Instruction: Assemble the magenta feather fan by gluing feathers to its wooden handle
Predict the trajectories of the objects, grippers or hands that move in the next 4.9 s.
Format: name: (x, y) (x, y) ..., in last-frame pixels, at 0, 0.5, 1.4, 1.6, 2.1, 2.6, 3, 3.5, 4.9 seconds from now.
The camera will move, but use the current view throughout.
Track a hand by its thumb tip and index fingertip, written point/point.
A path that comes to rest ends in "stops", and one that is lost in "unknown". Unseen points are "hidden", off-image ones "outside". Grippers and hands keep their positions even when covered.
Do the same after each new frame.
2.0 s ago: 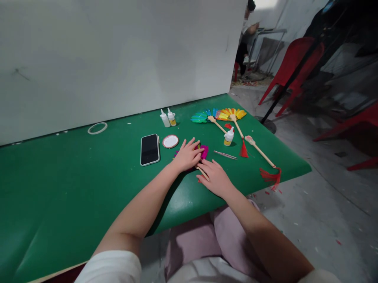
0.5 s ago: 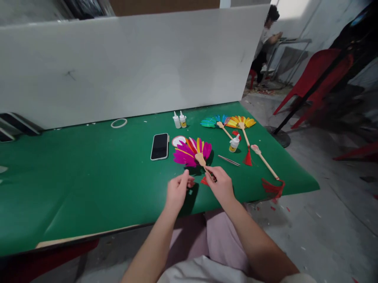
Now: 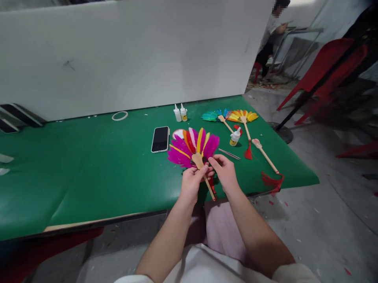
magenta feather fan with wooden handle: (197, 159) (200, 160) (203, 162) (204, 162) (204, 162) (204, 163) (204, 163) (204, 163) (200, 162)
left hand: (209, 165)/(209, 165) (208, 166)/(204, 168) (210, 168)/(207, 170) (209, 168)/(207, 170) (208, 168)/(206, 170) (208, 168)/(206, 170) (208, 169)/(206, 170) (207, 170)/(192, 164) (206, 169)/(197, 162)
right hand: (209, 158)/(210, 162) (208, 160)/(210, 165) (213, 158)/(212, 158) (213, 158)/(212, 158) (213, 158)/(215, 154) (212, 163)/(212, 163) (212, 163)/(211, 162) (211, 166)/(211, 164) (201, 183)/(203, 182)

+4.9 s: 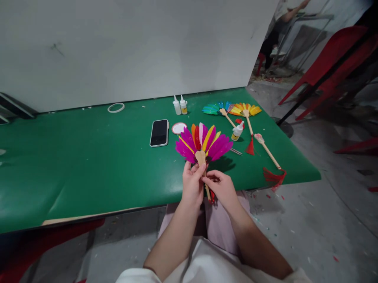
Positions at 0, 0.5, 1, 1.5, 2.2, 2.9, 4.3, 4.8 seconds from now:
magenta feather fan with wooden handle: (201, 157) (201, 157) (202, 159) (215, 160) (211, 156) (204, 151) (206, 147) (206, 147)
metal tweezers: (235, 151) (235, 151) (235, 151) (235, 151) (235, 151) (235, 151) (222, 140) hidden
left hand: (207, 164)/(197, 158) (206, 164)/(191, 157) (206, 166)/(193, 158) (173, 160)/(183, 152) (160, 153)/(159, 147) (201, 153)/(202, 146) (189, 125)/(194, 122) (184, 131)/(182, 123)
right hand: (202, 178)/(203, 178) (201, 179)/(203, 180) (201, 181)/(204, 184) (226, 173)/(226, 172) (223, 171)/(222, 171) (207, 158)/(212, 167) (227, 145)/(229, 142) (252, 130)/(255, 128)

